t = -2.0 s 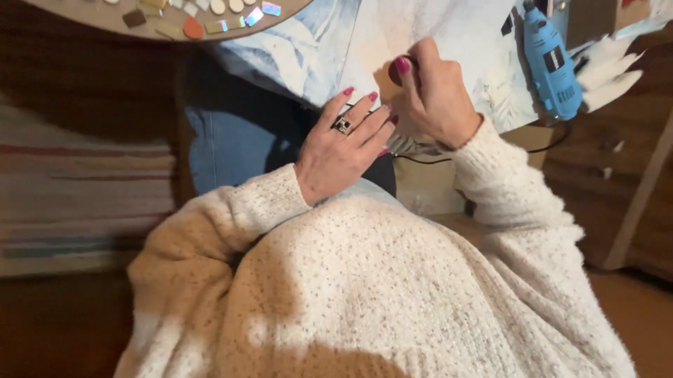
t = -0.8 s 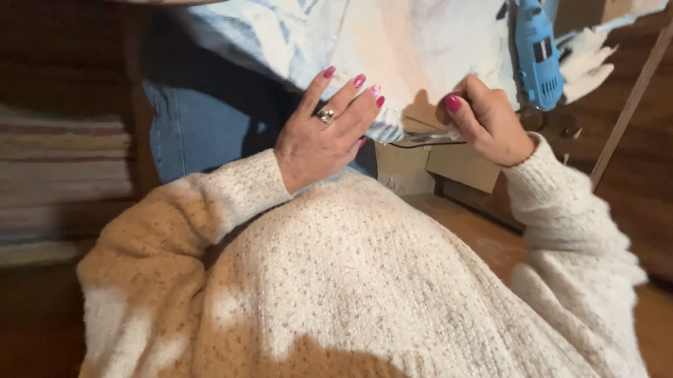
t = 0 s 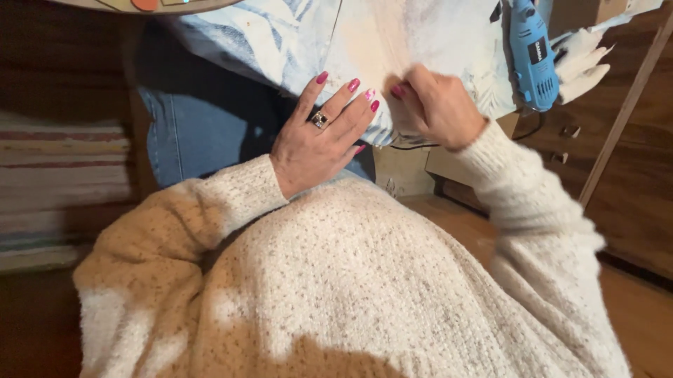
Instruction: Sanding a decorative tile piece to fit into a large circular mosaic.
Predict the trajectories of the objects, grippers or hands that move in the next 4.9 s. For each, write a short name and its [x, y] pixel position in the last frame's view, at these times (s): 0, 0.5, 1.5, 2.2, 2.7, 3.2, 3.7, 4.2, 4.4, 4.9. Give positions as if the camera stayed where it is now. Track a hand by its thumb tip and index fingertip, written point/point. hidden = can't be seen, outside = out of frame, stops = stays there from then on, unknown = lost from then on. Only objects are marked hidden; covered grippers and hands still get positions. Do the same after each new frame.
brown petal-shaped tile piece: [395, 89] [378, 55] [448, 118] [431, 114] [446, 125] [464, 113] [468, 110] [458, 112] [454, 114] [452, 125]
left hand: [359, 141]/[374, 104] [358, 142]/[371, 103] [369, 136]/[382, 102] [426, 121]/[432, 122] [448, 121]/[435, 134] [448, 167]/[469, 91] [444, 178]/[465, 101] [440, 150]/[458, 89] [440, 148]/[454, 96] [445, 137]/[436, 138]
right hand: [400, 85]/[410, 90] [378, 48]/[389, 61] [456, 110]/[452, 120] [450, 106]/[432, 116] [441, 120]/[434, 112] [468, 116]/[474, 108] [476, 111]/[480, 98] [455, 116]/[480, 83] [450, 119]/[471, 93] [455, 120]/[458, 93]

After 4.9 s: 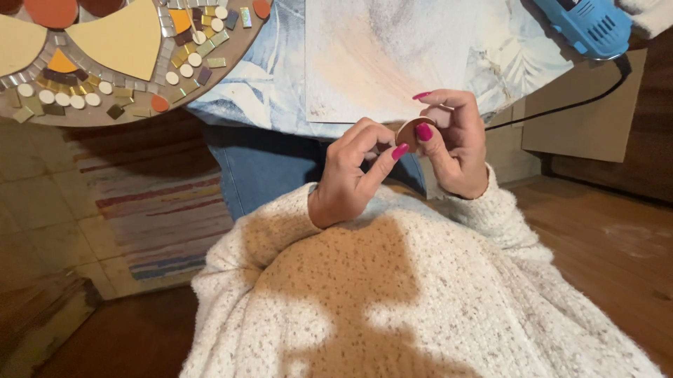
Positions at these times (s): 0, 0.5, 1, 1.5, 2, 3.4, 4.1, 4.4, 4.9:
brown petal-shaped tile piece: [414, 132] [412, 130] [417, 113] [437, 30] [446, 109] hidden [393, 126] [386, 100] [394, 106]
left hand: [401, 147]/[397, 149] [398, 143]/[395, 149] [400, 148]/[394, 143] [390, 169]/[405, 126] [386, 166]/[407, 122] [350, 151]/[365, 122] [381, 147]/[372, 110] [376, 142]/[367, 114] [369, 157]/[365, 118]
right hand: [421, 126]/[422, 99] [415, 125]/[410, 135] [422, 107]/[422, 125] [434, 40]/[439, 45] [458, 109]/[457, 114] [451, 106]/[441, 105] [398, 131]/[415, 138] [390, 107]/[385, 108] [402, 105]/[410, 101]

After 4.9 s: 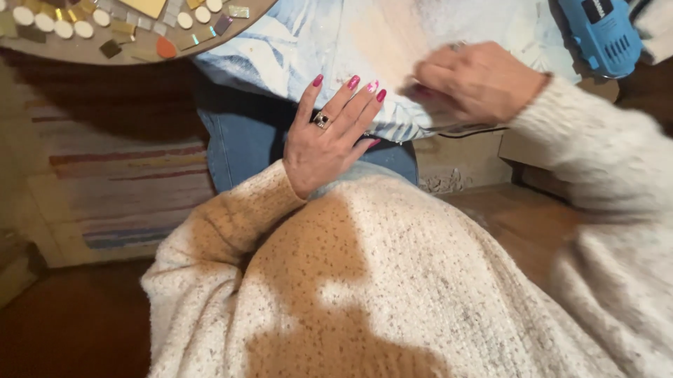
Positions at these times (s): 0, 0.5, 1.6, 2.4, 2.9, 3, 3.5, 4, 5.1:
brown petal-shaped tile piece: [411, 88] [371, 25] [403, 93] [401, 95] [397, 94] [395, 93] [376, 98] [373, 109] [367, 110]
left hand: [376, 140]/[381, 97] [380, 142]/[379, 99] [396, 129]/[393, 74] [387, 130]/[398, 82] [382, 132]/[395, 81] [381, 133]/[394, 80] [379, 124]/[386, 79] [362, 105]/[382, 95] [344, 100]/[387, 100]
right hand: [420, 88]/[429, 85] [376, 38]/[393, 39] [419, 92]/[437, 100] [435, 116]/[431, 100] [436, 116]/[424, 94] [437, 117]/[423, 93] [384, 92]/[400, 58] [384, 96]/[385, 99] [365, 107]/[362, 92]

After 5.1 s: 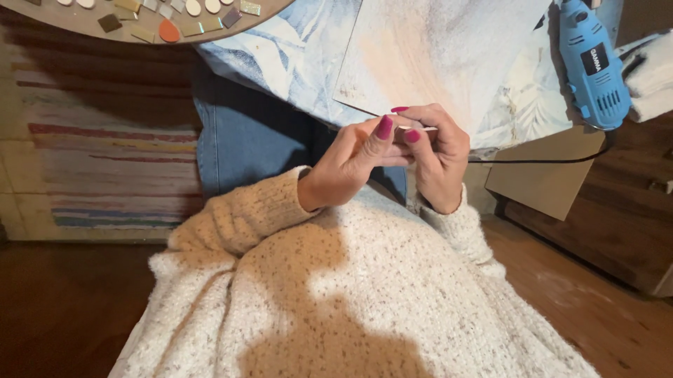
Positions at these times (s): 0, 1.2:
brown petal-shaped tile piece: [406, 133] [422, 136]
left hand: [393, 122]/[425, 127] [410, 141]/[432, 122]
right hand: [404, 130]/[399, 114] [479, 129]/[413, 112]

